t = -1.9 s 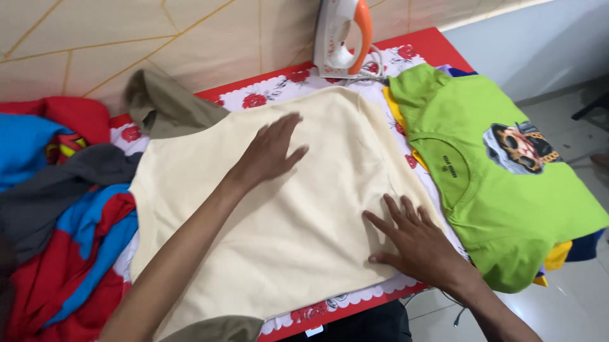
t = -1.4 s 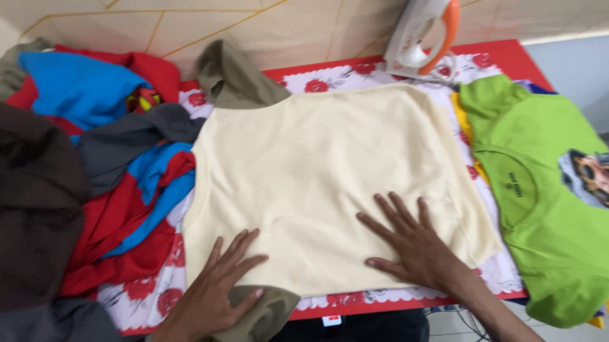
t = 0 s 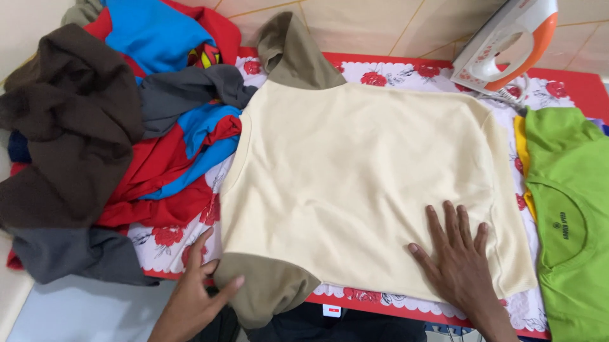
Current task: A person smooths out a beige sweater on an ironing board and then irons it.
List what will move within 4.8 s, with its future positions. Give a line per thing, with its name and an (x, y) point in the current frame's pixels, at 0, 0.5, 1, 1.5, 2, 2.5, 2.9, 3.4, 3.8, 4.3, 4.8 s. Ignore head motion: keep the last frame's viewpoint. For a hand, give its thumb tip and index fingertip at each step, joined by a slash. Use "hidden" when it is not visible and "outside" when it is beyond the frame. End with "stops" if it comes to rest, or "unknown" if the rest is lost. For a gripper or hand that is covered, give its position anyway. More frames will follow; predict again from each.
white and orange iron: (504, 48) (504, 48) (504, 48) (504, 48) (504, 48) (504, 48) (504, 48) (515, 37) (595, 21) (483, 100) (436, 193)
left hand: (236, 277)/(205, 238) (217, 305)/(229, 264) unknown
right hand: (411, 248)/(429, 208) (411, 247)/(428, 207) (410, 249)/(428, 208) (424, 230)/(435, 197) (445, 190)/(467, 164) (372, 186)/(371, 155) (558, 57)/(582, 39) (540, 40)/(531, 48) outside (544, 59)/(547, 41) (433, 186)/(433, 166)

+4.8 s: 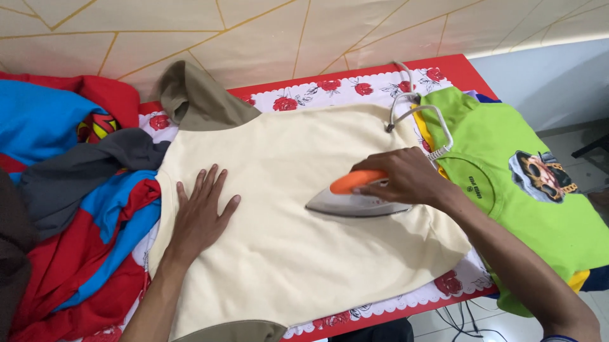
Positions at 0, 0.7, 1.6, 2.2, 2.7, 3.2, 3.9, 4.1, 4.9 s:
white and orange iron: (364, 195) (361, 208) (373, 231) (376, 186) (400, 263) (369, 216) (352, 152) (344, 166) (356, 141)
right hand: (358, 189)/(354, 171) (359, 201)/(353, 182) (374, 230)/(362, 208) (372, 184)/(368, 167) (402, 286)/(381, 263) (366, 213)/(361, 190) (340, 132)/(349, 121) (333, 149)/(340, 135) (346, 111)/(336, 100)

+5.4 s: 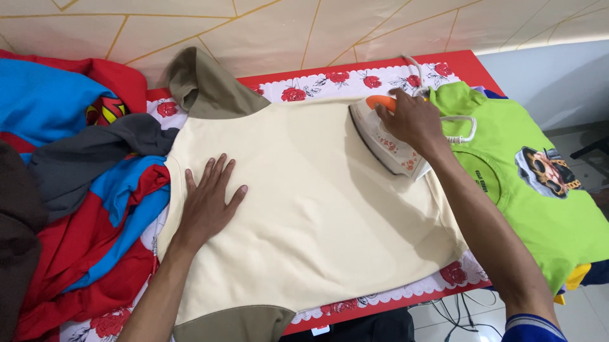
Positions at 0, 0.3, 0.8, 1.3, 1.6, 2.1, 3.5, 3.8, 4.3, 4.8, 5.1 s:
white and orange iron: (388, 138) (358, 129) (304, 120) (306, 169) (333, 222) (322, 179) (348, 248) (345, 234) (364, 201) (365, 182) (391, 233)
right hand: (382, 106)/(386, 93) (348, 103)/(351, 96) (285, 105)/(291, 95) (291, 161)/(291, 150) (326, 227)/(315, 210) (308, 181)/(304, 166) (356, 273)/(341, 254) (344, 244)/(337, 223) (356, 208)/(351, 187) (345, 174)/(347, 161) (383, 237)/(377, 218)

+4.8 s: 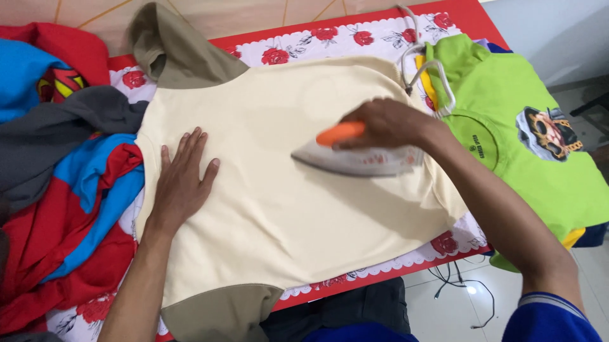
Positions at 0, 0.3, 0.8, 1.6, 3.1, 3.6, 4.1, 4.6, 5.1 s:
white and orange iron: (354, 152) (382, 206) (365, 169) (380, 220) (371, 96) (422, 98) (399, 85) (391, 70) (392, 85)
right hand: (332, 144)/(335, 130) (373, 211)/(367, 190) (358, 176)/(351, 150) (378, 235)/(369, 208) (350, 67)/(371, 58) (415, 48)/(416, 39) (383, 48)/(405, 54) (373, 57)/(380, 39) (378, 78)/(378, 65)

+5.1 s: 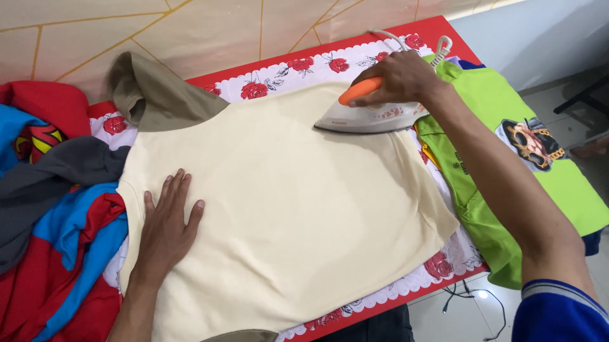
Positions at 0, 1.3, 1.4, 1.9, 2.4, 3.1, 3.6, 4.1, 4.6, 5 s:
white and orange iron: (369, 109) (357, 85) (356, 85) (358, 85) (361, 83) (391, 77) (383, 94) (367, 99) (365, 92) (371, 96)
left hand: (199, 204)/(189, 175) (265, 194)/(265, 166) (317, 191)/(325, 169) (416, 171)/(406, 166) (415, 177)/(426, 149) (410, 160)/(386, 129) (373, 162)/(362, 137) (380, 187)/(378, 157) (386, 196)/(388, 165) (393, 201)/(400, 163)
right hand: (354, 104)/(354, 91) (335, 78)/(348, 64) (335, 75)/(351, 63) (336, 75)/(350, 63) (343, 68)/(357, 62) (373, 59)/(380, 55) (361, 82)/(372, 73) (346, 90)/(360, 80) (344, 83)/(354, 70) (350, 92)/(359, 77)

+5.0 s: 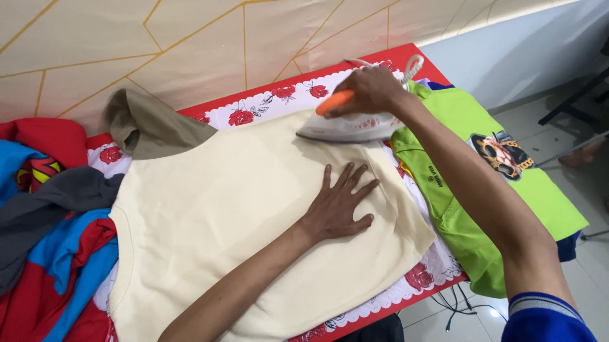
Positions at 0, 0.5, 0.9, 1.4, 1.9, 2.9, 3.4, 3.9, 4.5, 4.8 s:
white and orange iron: (347, 120) (346, 141) (346, 113) (318, 119) (290, 132) (299, 139) (296, 143) (318, 173) (314, 136) (325, 179)
left hand: (372, 217)/(378, 180) (346, 240)/(350, 202) (248, 227)/(238, 194) (220, 215)/(208, 190) stops
right hand: (327, 117)/(336, 103) (330, 137)/(331, 122) (323, 101)/(337, 93) (300, 118)/(309, 101) (270, 135)/(276, 120) (277, 131)/(287, 117) (277, 147)/(281, 130) (304, 177)/(305, 159) (293, 137)/(301, 121) (307, 178)/(314, 162)

